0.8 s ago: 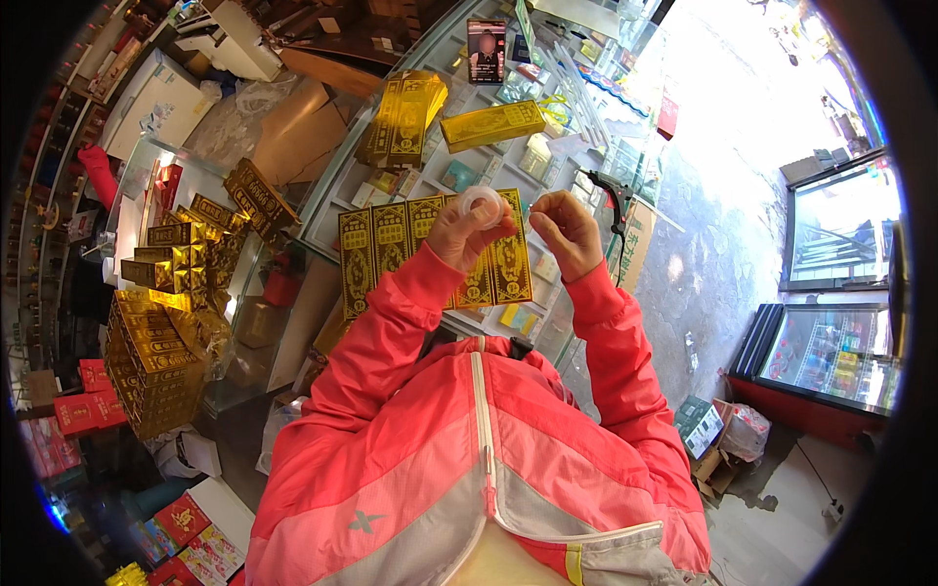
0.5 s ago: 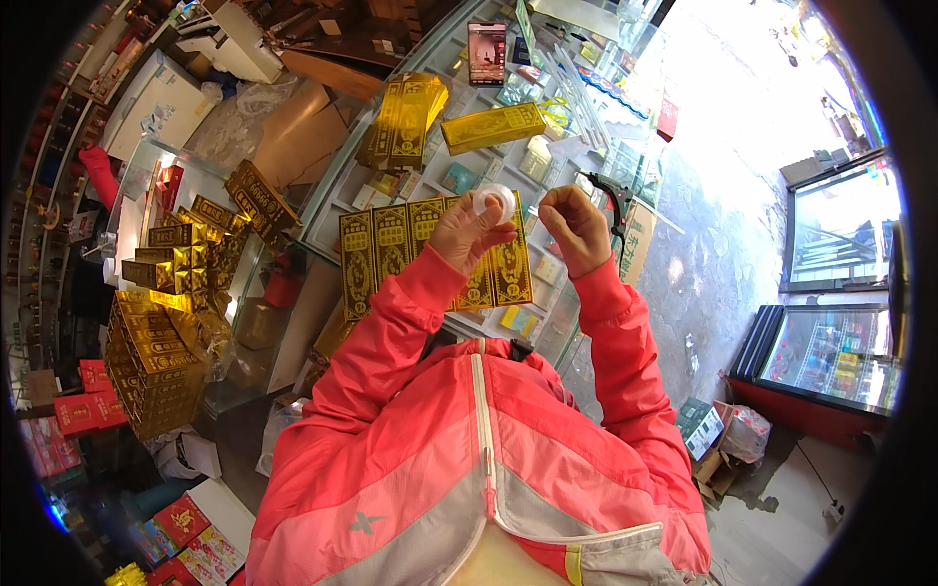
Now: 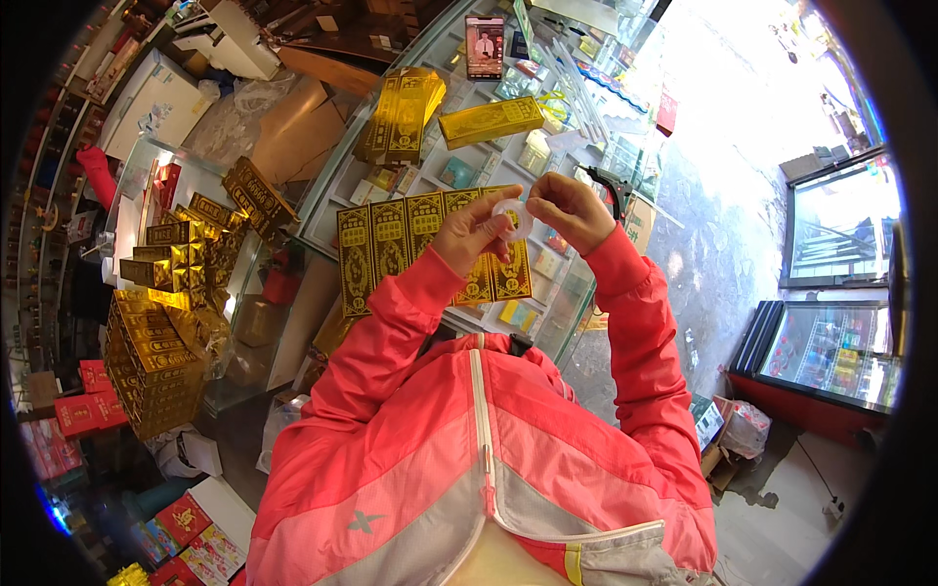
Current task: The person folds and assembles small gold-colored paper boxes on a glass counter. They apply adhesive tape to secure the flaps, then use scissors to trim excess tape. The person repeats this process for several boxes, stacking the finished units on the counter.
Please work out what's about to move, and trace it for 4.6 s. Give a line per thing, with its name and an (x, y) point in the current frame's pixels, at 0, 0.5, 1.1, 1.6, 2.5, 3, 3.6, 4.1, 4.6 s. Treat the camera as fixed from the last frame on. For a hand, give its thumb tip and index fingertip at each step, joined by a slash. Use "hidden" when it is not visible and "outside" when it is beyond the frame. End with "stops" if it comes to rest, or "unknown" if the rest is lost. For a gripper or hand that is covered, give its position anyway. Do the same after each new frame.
roll of clear tape: (513, 218) (530, 219) (627, 147) (617, 152) stops
red-handled scissors: hidden hidden (562, 227) (562, 227) (565, 225) (601, 130) (589, 107) stops
block of five joined gold paper boxes: (428, 252) (428, 252) (428, 252) (428, 252) (431, 249) (443, 249) (447, 243) stops
left hand: (506, 218)/(515, 192) (509, 221)/(502, 185) (406, 256)/(402, 239) (453, 260)/(436, 219) (387, 249)/(343, 223) (396, 249)/(353, 222) (455, 257)/(429, 215) (392, 251)/(350, 233) (394, 249)/(356, 232)
right hand: (529, 205)/(531, 202) (543, 207)/(539, 192) (617, 150)/(626, 145) (442, 259)/(452, 216) (565, 236)/(575, 217) (592, 130)/(602, 134) (456, 247)/(457, 210) (515, 237)/(540, 202) (524, 237)/(549, 206)

